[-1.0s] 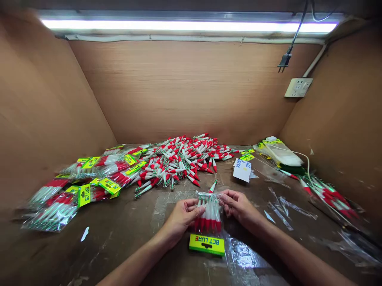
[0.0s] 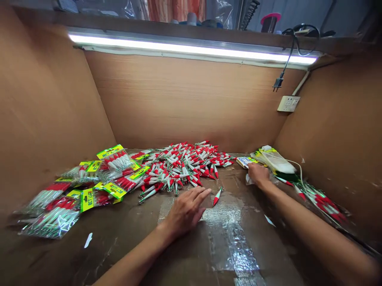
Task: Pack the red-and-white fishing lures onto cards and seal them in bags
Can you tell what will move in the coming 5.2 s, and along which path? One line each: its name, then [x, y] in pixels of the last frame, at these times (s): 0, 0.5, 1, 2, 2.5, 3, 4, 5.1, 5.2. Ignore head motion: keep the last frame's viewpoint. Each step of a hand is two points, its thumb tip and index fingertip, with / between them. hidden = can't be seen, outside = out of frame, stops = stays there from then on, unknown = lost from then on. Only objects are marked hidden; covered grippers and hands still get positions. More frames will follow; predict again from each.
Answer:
white folded card with blue lettering: [246, 162] [242, 158] [207, 208] [207, 203] [202, 209] [199, 204] [208, 201] [208, 211] [207, 211]
red-and-white fishing lure: [217, 196] [217, 196] [218, 193] [219, 200] hidden hidden [213, 211] [212, 218] [212, 218]
red-and-white fishing lure: hidden hidden hidden hidden hidden [178, 174] [213, 194] [211, 212] [211, 213]
left hand: [203, 209]/[211, 190] [201, 211]/[208, 190] [203, 226]/[205, 194] [203, 221]/[204, 187] [205, 228]/[209, 191] [196, 219]/[197, 197] [205, 217]/[207, 186] [207, 230]/[208, 195] [207, 228]/[208, 194]
right hand: [249, 167]/[248, 165] [251, 163]/[251, 164] [224, 192]/[214, 188] [223, 199]/[223, 199] [212, 220]/[210, 221] [179, 176]/[178, 173] [219, 197]/[216, 198] [209, 174]/[206, 173] [202, 162]/[199, 161]

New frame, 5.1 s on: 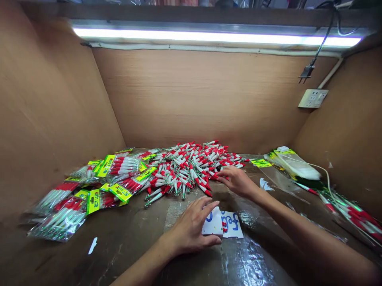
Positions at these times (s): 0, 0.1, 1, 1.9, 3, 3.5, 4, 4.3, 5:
white folded card with blue lettering: [221, 223] [220, 223] [216, 226] [220, 223] [221, 223] [224, 213] [218, 216] [218, 217] [218, 220]
red-and-white fishing lure: [224, 230] [224, 231] [221, 232] [229, 232] [228, 232] [231, 222] [226, 228] [225, 229] [224, 231]
red-and-white fishing lure: [224, 224] [224, 225] [220, 226] [229, 226] [227, 227] [230, 217] [225, 221] [224, 224] [224, 226]
red-and-white fishing lure: hidden hidden [180, 144] [228, 219] [226, 222] [229, 211] [226, 216] [224, 219] [223, 221]
red-and-white fishing lure: hidden hidden hidden hidden [210, 163] [236, 203] [228, 209] [223, 213] [223, 216]
red-and-white fishing lure: hidden hidden hidden hidden hidden hidden hidden [191, 174] [222, 186]
left hand: [219, 245]/[220, 203] [220, 242]/[219, 202] [219, 247]/[216, 204] [217, 248]/[216, 201] [215, 246]/[214, 199] [216, 232]/[216, 193] [213, 236]/[212, 194] [214, 240]/[213, 197] [213, 243]/[213, 198]
right hand: [220, 178]/[217, 177] [212, 164]/[209, 164] [182, 146]/[185, 153] [231, 219]/[228, 222] [214, 168]/[212, 165] [246, 205]/[240, 203] [226, 205]/[225, 210] [191, 169]/[194, 172] unknown

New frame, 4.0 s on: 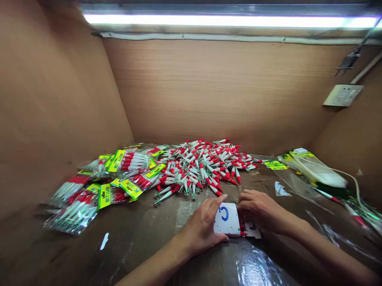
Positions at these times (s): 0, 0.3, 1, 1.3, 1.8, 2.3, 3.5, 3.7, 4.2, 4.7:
white folded card with blue lettering: [233, 220] [233, 221] [233, 225] [234, 218] [241, 226] [244, 227] [241, 229] stops
clear bag with yellow header: hidden hidden hidden hidden hidden hidden [215, 240] [209, 221] [219, 222] [219, 225]
red-and-white fishing lure: [242, 234] [241, 235] [240, 238] [243, 231] [253, 243] [255, 243] hidden hidden hidden hidden
red-and-white fishing lure: [242, 227] [240, 229] [240, 232] [242, 225] [252, 236] [253, 236] hidden hidden hidden hidden
red-and-white fishing lure: [242, 221] [239, 224] [239, 227] [241, 219] [247, 224] [252, 229] hidden hidden hidden hidden
red-and-white fishing lure: [243, 213] [238, 217] [238, 221] [240, 214] [245, 218] [251, 221] hidden hidden hidden hidden
red-and-white fishing lure: hidden [203, 173] [236, 188] [251, 195] [248, 218] [249, 216] hidden hidden hidden hidden
left hand: [227, 241]/[227, 196] [228, 245]/[227, 200] [227, 248]/[227, 200] [227, 239]/[225, 195] [232, 243]/[233, 204] [235, 239]/[235, 212] [233, 228]/[228, 208] [225, 207]/[220, 199] [226, 205]/[223, 208] [229, 209]/[224, 221]
right hand: [242, 209]/[240, 214] [203, 167]/[206, 171] unknown

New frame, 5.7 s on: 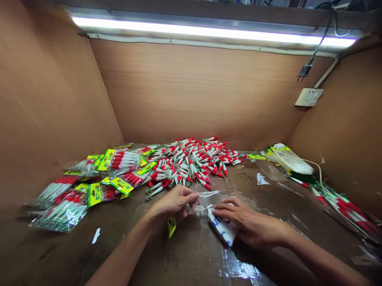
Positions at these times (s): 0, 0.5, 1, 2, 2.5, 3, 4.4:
white folded card with blue lettering: [223, 228] [246, 219] [240, 226] [234, 223] [235, 231] [241, 231] hidden
clear bag with yellow header: [188, 211] [191, 217] [192, 226] [198, 220] [203, 231] [202, 220] hidden
left hand: [202, 195]/[197, 207] [206, 211]/[197, 221] [209, 220]/[202, 220] [225, 227]/[227, 232] [242, 249]/[250, 245] [250, 276]/[234, 208] unknown
right hand: [241, 238]/[215, 215] [262, 239]/[251, 216] [266, 244]/[244, 218] [257, 242]/[239, 209] [258, 254]/[237, 215] [255, 252]/[237, 217] [265, 215]/[263, 191]

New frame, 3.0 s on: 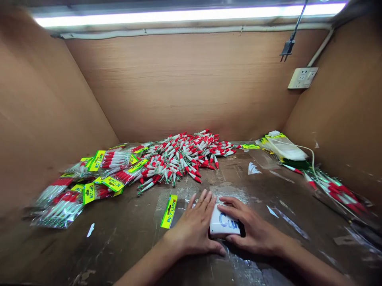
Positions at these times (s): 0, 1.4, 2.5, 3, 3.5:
white folded card with blue lettering: [223, 221] hidden [238, 161] [241, 156] [241, 156]
clear bag with yellow header: [185, 213] hidden [203, 220] [213, 216] [215, 217]
right hand: [234, 239]/[218, 208] [243, 205]/[243, 181] [233, 165]/[237, 153] [214, 190]/[217, 193] [216, 187]/[218, 179]

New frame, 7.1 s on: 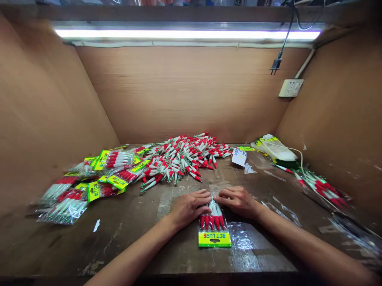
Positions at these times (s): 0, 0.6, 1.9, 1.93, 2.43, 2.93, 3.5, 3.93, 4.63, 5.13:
white folded card with blue lettering: [239, 157] [239, 157] [233, 163] [227, 170] [209, 200] [209, 202] [208, 197] [209, 197] [202, 197] [207, 202]
clear bag with yellow header: [213, 223] [211, 222] [83, 166] stops
red-and-white fishing lure: hidden hidden hidden hidden hidden hidden [216, 170] [220, 190] [214, 199] [208, 206]
left hand: [212, 211]/[216, 199] [207, 206]/[205, 193] [203, 203]/[199, 173] [205, 206]/[200, 174] [203, 222]/[207, 189] [203, 220]/[203, 188] [201, 213]/[202, 183] [202, 212]/[203, 180] [199, 215]/[200, 179] [200, 217]/[203, 188]
right hand: [223, 200]/[215, 200] [216, 200]/[217, 197] [236, 160]/[238, 166] [232, 165]/[233, 172] [186, 150]/[183, 153] unknown

